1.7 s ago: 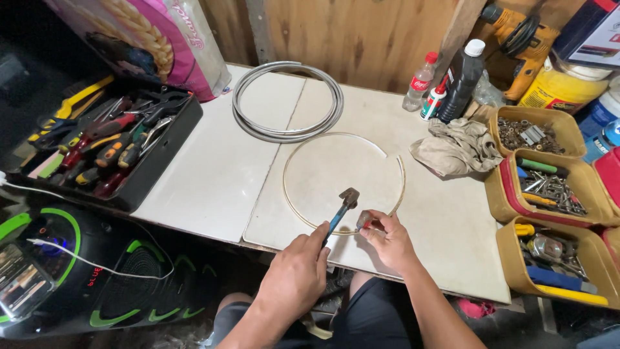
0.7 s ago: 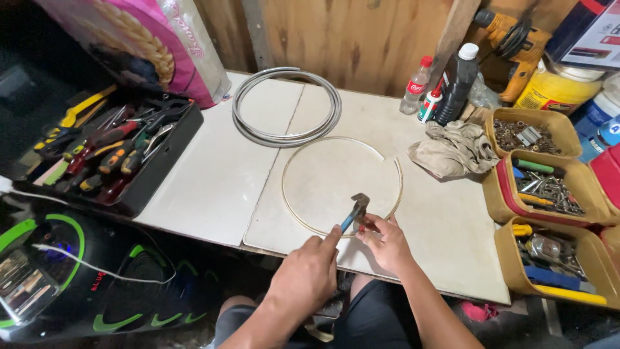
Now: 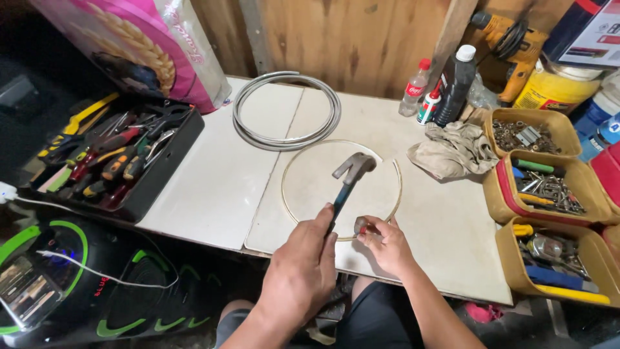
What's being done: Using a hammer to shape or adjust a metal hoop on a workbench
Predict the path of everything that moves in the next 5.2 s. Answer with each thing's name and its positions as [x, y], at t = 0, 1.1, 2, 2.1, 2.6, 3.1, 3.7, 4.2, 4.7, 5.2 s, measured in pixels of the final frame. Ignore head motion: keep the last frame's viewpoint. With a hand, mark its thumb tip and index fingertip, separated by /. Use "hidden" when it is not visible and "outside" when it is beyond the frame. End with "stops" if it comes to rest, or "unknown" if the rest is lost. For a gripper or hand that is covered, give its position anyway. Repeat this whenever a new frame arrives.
blue-handled claw hammer: [342, 197] [343, 226] [310, 248] [311, 246] [311, 245] [312, 244] [312, 238] [341, 225] [344, 222] [330, 231]
small metal punch with red marking: [362, 227] [362, 228] [393, 221] [394, 222] [372, 226] [369, 226] [361, 226] stops
left hand: [334, 240]/[331, 205] [331, 261]/[332, 234] [300, 282]/[302, 255] [300, 281]/[302, 254] [301, 279]/[303, 252] [302, 278]/[304, 251] [304, 272]/[304, 244] [328, 260]/[329, 232] [329, 260]/[331, 228] [319, 264]/[322, 235]
right hand: [358, 236]/[358, 224] [359, 238]/[358, 225] [399, 214]/[399, 231] [400, 217]/[395, 221] [366, 232]/[368, 224] [361, 233]/[364, 229] [355, 237]/[359, 223] stops

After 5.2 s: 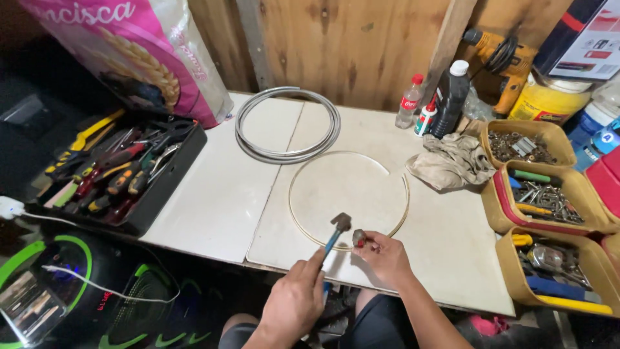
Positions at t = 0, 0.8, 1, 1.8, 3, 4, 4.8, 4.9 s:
blue-handled claw hammer: [331, 243] [318, 259] [320, 258] [320, 258] [330, 235] [347, 213] [345, 229] [345, 214]
small metal punch with red marking: [360, 239] [376, 235] [376, 236] [372, 236] [370, 230] [364, 234] stops
left hand: [321, 276]/[324, 248] [312, 295]/[311, 264] [315, 294]/[314, 263] [313, 294]/[312, 264] [321, 270]/[321, 240] [336, 252]/[335, 219] [335, 265]/[335, 236] [334, 255]/[334, 223]
right hand: [354, 249]/[356, 237] [384, 228]/[376, 235] [383, 230]/[377, 232] [366, 241]/[372, 229] [367, 239]/[369, 225] [360, 244]/[364, 228] stops

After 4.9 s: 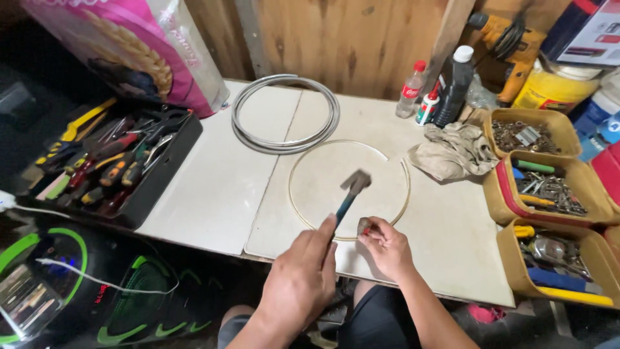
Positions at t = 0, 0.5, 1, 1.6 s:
blue-handled claw hammer: [345, 207] [339, 213] [338, 217] [354, 223]
left hand: [334, 248]/[333, 216] [329, 250]/[328, 221] [327, 254]/[326, 225] [340, 259]/[343, 230]

